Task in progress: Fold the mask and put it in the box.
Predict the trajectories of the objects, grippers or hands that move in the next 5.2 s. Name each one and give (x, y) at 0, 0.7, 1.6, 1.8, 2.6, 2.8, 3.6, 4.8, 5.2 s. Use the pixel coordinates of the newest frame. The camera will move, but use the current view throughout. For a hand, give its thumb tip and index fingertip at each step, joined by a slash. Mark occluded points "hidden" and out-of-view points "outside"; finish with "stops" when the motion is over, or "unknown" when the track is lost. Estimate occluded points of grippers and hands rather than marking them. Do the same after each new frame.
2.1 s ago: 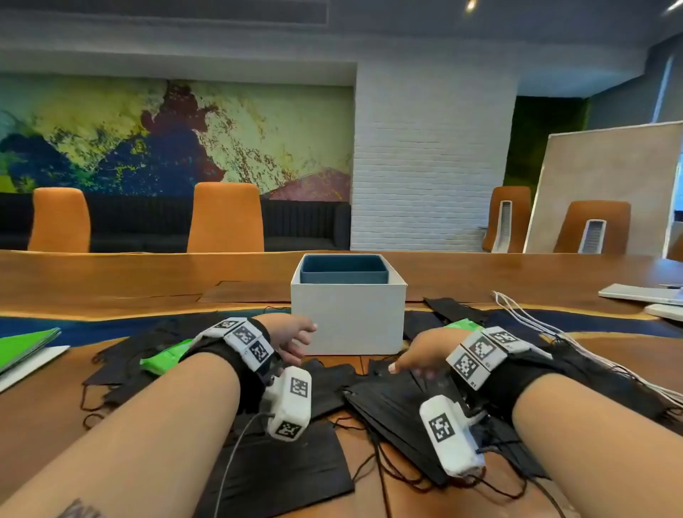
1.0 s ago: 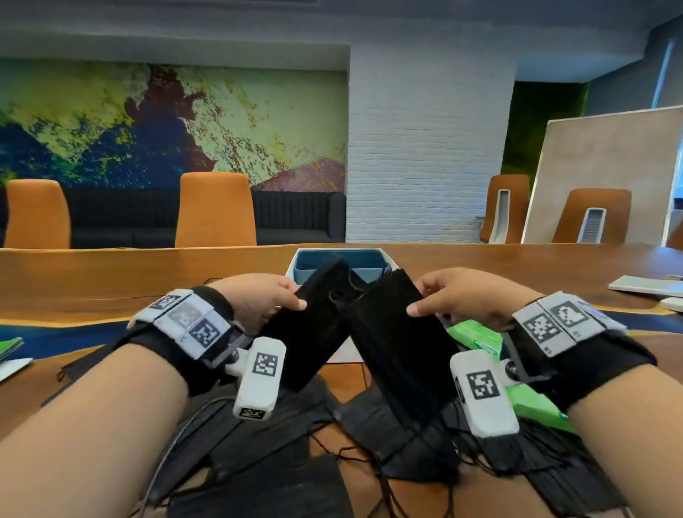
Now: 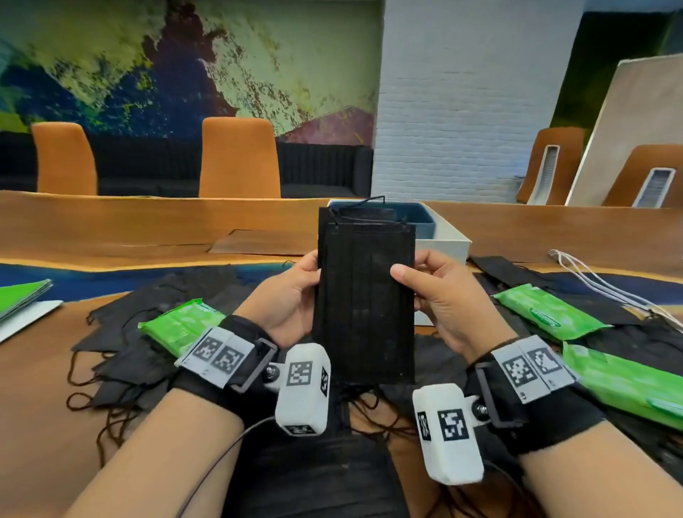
stack of black face masks: (365, 299) (365, 288) (356, 307) (358, 309) (369, 296) (367, 297) (343, 278) (385, 174) (377, 175)
left hand: (332, 267)/(351, 246) (352, 290)/(364, 260) (350, 274)/(358, 258) (367, 291)/(364, 265) (329, 267)/(357, 268) (329, 266)/(362, 273) (328, 259)/(342, 249) (329, 188)/(337, 191) (325, 184)/(329, 190)
right hand: (391, 269)/(394, 265) (396, 267)/(406, 259) (392, 279)/(399, 287) (383, 289)/(385, 278) (409, 279)/(416, 280) (403, 281)/(409, 283) (399, 275)/(400, 279) (448, 180)/(442, 182) (432, 176)/(428, 179)

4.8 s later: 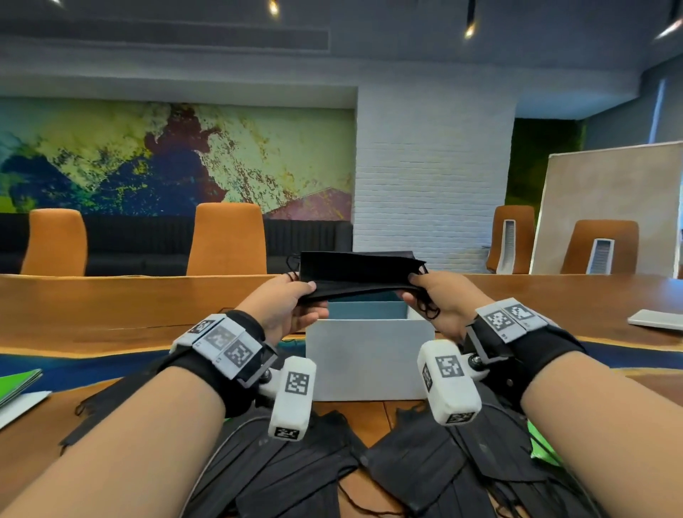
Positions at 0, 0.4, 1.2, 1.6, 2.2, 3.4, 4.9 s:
stack of black face masks: (359, 274) (354, 272) (372, 249) (366, 264) (366, 293) hidden hidden
stack of black face masks: hidden hidden hidden hidden hidden (314, 465) (312, 398)
left hand: (314, 283)/(321, 285) (310, 277)/(314, 283) (306, 282)/(301, 283) (310, 319)/(317, 320) (311, 318)/(320, 316) (288, 397)/(284, 413) (272, 392)/(265, 379)
right hand: (409, 274)/(405, 276) (398, 268)/(395, 270) (418, 247)/(414, 249) (401, 254)/(400, 259) (380, 281)/(388, 286) (381, 366)/(390, 384) (359, 352)/(358, 353)

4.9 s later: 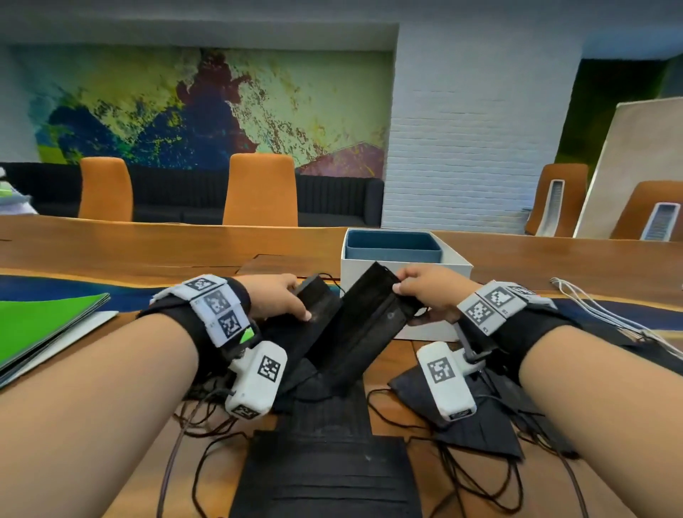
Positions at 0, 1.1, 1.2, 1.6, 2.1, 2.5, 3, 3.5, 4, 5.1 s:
stack of black face masks: (347, 326) (378, 338) (369, 332) (373, 346) (372, 344) (387, 327) (395, 341) (356, 321) (261, 298) (333, 292)
left hand: (310, 317)/(304, 307) (380, 291)/(373, 280) (378, 283)/(371, 272) (385, 292)/(380, 284) (382, 289)/(378, 279) (383, 295)/(366, 264) (399, 356)/(402, 311) (345, 312)/(358, 298) (250, 280)/(271, 272) (315, 275)/(333, 278)
right hand: (392, 289)/(392, 288) (404, 257)/(395, 273) (404, 282)/(402, 292) (405, 286)/(390, 292) (384, 300)/(376, 291) (406, 291)/(395, 270) (393, 303)/(391, 295) (398, 308)/(402, 319) (322, 433)/(330, 420) (397, 288)/(394, 289)

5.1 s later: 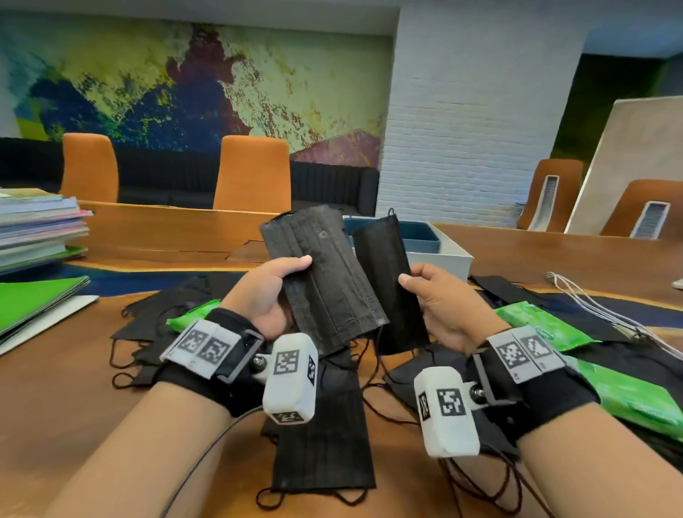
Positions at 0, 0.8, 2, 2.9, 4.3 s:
stack of black face masks: (329, 280) (350, 308) (361, 321) (363, 299) (267, 274)
left hand: (309, 261)/(329, 266) (333, 291)/(350, 289) (355, 306)/(361, 277) (360, 301)/(367, 288) (269, 266)/(282, 254)
right hand: (397, 278)/(393, 279) (391, 305)/(371, 299) (377, 307)/(363, 285) (365, 274)/(361, 263) (339, 355)/(361, 362)

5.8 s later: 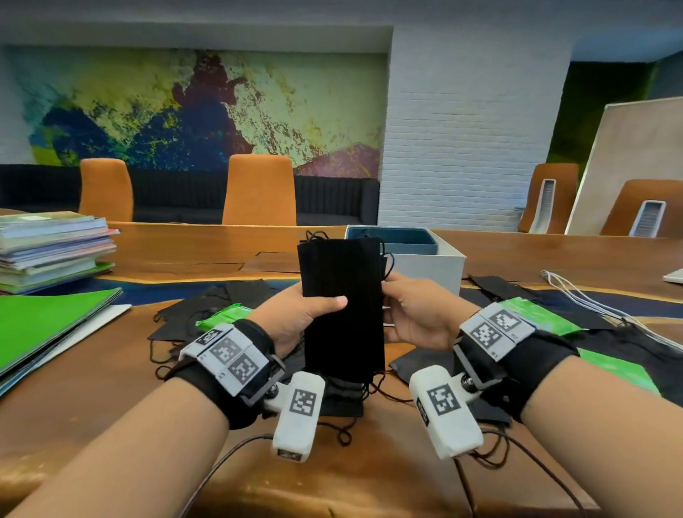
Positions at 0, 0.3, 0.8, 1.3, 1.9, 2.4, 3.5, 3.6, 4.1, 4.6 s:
stack of black face masks: (343, 310) (349, 328) (362, 336) (367, 339) (345, 286) (346, 231) (391, 197) (391, 198) (386, 235) (401, 242)
left hand: (344, 304)/(350, 288) (352, 326)/(356, 309) (363, 338)/(364, 299) (373, 337)/(377, 305) (346, 281)/(351, 261) (343, 220)/(353, 220) (351, 251)/(354, 250) (349, 252)/(358, 249) stops
right hand: (371, 282)/(347, 279) (387, 269)/(352, 280) (372, 296)/(363, 282) (369, 299)/(364, 283) (370, 294)/(372, 305) (376, 264)/(365, 260) (433, 196)/(426, 198) (431, 196)/(425, 196) (428, 234)/(434, 232) (425, 233)/(431, 232)

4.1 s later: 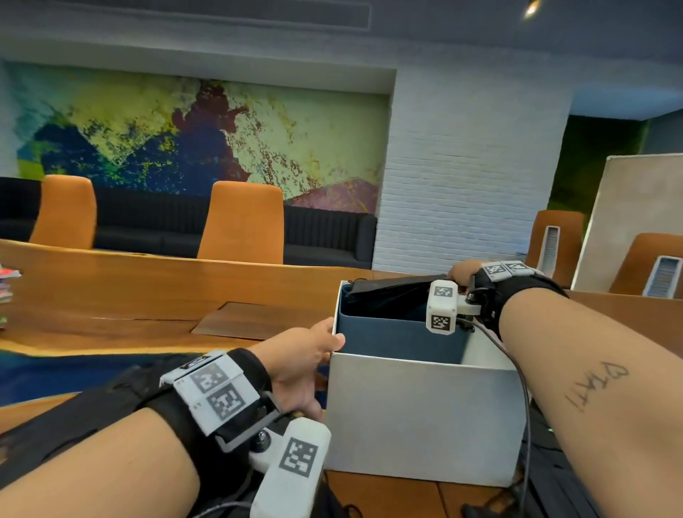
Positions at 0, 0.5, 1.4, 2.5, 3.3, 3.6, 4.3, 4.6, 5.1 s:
stack of black face masks: (393, 297) (415, 312) hidden hidden hidden hidden hidden hidden hidden
bunch of black face masks: hidden hidden hidden (224, 484) (245, 507) (258, 495) (205, 474) (202, 394) (235, 374)
black face mask: hidden hidden hidden outside outside outside (319, 478) (405, 395) (355, 426)
left hand: (341, 340)/(360, 329) (342, 340)/(354, 326) (343, 353)/(353, 353) (202, 452)/(175, 436) (265, 502)/(242, 469) (259, 493)/(239, 478) (226, 419)/(212, 427) (216, 331)/(218, 346) (215, 320)/(233, 318)
right hand: (451, 301)/(458, 298) (449, 302)/(458, 302) (486, 225)/(480, 250) outside outside (299, 516)/(321, 517) (346, 389)/(350, 385) (400, 310)/(396, 300) (367, 330)/(342, 318)

